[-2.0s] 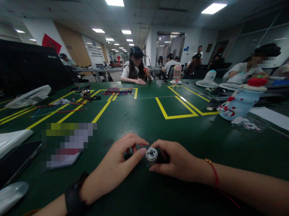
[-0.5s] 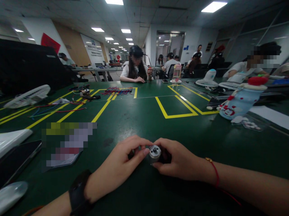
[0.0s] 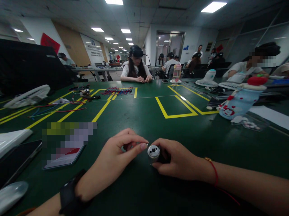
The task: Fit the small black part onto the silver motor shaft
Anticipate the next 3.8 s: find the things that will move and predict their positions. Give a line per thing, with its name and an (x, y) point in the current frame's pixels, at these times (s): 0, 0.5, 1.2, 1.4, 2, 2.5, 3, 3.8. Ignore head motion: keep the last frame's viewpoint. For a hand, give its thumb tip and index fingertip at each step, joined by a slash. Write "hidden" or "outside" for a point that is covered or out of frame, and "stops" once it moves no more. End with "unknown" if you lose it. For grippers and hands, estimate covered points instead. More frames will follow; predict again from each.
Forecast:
small black ring part: (148, 145) (145, 160) (144, 160) (144, 160) (146, 149) (152, 150) stops
left hand: (146, 146)/(149, 146) (145, 161)/(147, 162) (129, 153)/(133, 156) (128, 155)/(133, 157) (145, 151)/(147, 152) (150, 150)/(155, 151) (140, 146)/(139, 154) (141, 148)/(133, 167)

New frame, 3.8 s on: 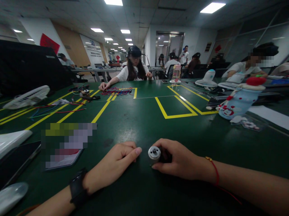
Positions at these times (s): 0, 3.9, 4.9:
small black ring part: (154, 151) (144, 160) (153, 148)
left hand: (141, 148)/(133, 167) (88, 160)/(91, 143) (149, 149)/(153, 150)

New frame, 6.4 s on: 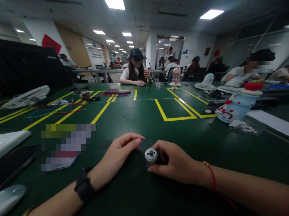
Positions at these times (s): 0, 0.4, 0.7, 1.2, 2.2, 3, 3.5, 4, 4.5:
silver cylindrical motor: (151, 157) (152, 159) (151, 159) (155, 158) (158, 157) (153, 158) (152, 159) (156, 158) (156, 156)
small black ring part: (151, 153) (153, 152) (151, 151) (148, 166) (145, 165) (149, 149) (152, 153) (156, 154) (157, 152)
left hand: (141, 140)/(145, 140) (150, 152)/(156, 154) (148, 147)/(153, 151) (147, 165)/(149, 166) (138, 161)/(145, 162) (147, 151)/(152, 149) (148, 154)/(155, 148) (137, 155)/(139, 160) (135, 158)/(141, 161)
right hand: (152, 172)/(152, 155) (150, 176)/(155, 157) (151, 174)/(154, 158) (157, 173)/(155, 157) (160, 171)/(156, 158) (154, 172)/(153, 157) (154, 172)/(153, 158) (159, 172)/(155, 158) (160, 170)/(154, 157)

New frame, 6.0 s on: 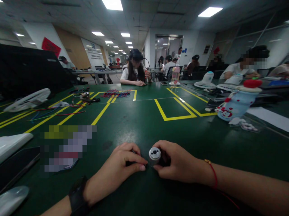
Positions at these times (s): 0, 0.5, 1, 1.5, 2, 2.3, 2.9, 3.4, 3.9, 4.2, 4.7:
small black ring part: (146, 165) (144, 165) (144, 165) (144, 165) (151, 151) (151, 153) (153, 155) (155, 154) (155, 155) (154, 154) (153, 152)
left hand: (146, 167)/(150, 165) (135, 147)/(139, 150) (137, 155)/(141, 155) (142, 170)/(145, 163) (146, 152)/(152, 151) (149, 153)/(154, 154) (137, 144)/(140, 150) (137, 145)/(139, 153) (136, 144)/(139, 154) (141, 151)/(144, 153) (150, 150)/(155, 151)
right hand: (158, 170)/(153, 156) (160, 170)/(154, 157) (160, 171)/(154, 156) (159, 171)/(154, 156) (154, 175)/(152, 158) (151, 175)/(152, 159) (156, 173)/(151, 158) (158, 172)/(152, 157) (158, 173)/(152, 158) (157, 172)/(151, 157) (154, 170)/(153, 160)

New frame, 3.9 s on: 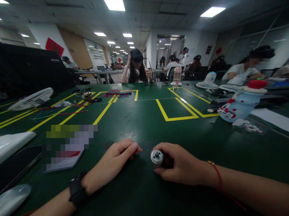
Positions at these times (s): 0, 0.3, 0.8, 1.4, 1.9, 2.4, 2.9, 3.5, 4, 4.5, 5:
small black ring part: (157, 155) (156, 155) (156, 153) (147, 165) (146, 166) (146, 166) (146, 166) (152, 151) (154, 155) (156, 155) (158, 155)
left hand: (138, 144)/(141, 154) (143, 152)/(145, 154) (152, 151)/(158, 152) (146, 165)/(150, 165) (132, 141)/(138, 141) (133, 148)/(140, 145) (141, 173)/(145, 163) (148, 152)/(155, 150) (150, 154)/(156, 148) (139, 144)/(141, 147) (139, 145)/(141, 149)

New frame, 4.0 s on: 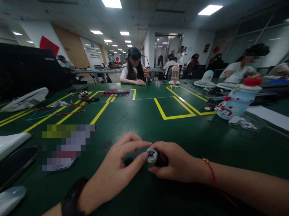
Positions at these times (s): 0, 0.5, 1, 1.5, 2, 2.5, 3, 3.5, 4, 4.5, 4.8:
small black ring part: (151, 153) (154, 154) (155, 153) (154, 154) (147, 149) (144, 163) (143, 164) (143, 164) (144, 150) (151, 154) (150, 155)
left hand: (146, 153)/(153, 147) (136, 143)/(138, 146) (136, 144)/(139, 148) (148, 154)/(151, 149) (143, 150)/(148, 151) (144, 165)/(147, 164) (130, 138)/(132, 144) (134, 153)/(139, 151) (142, 153)/(146, 152) (148, 155)/(156, 155) (143, 153)/(150, 149)
right hand: (154, 172)/(149, 158) (157, 172)/(150, 157) (158, 171)/(151, 157) (156, 170)/(151, 158) (155, 170)/(150, 158) (158, 171)/(151, 157) (158, 171)/(151, 158) (160, 170)/(151, 157) (154, 172)/(150, 155) stops

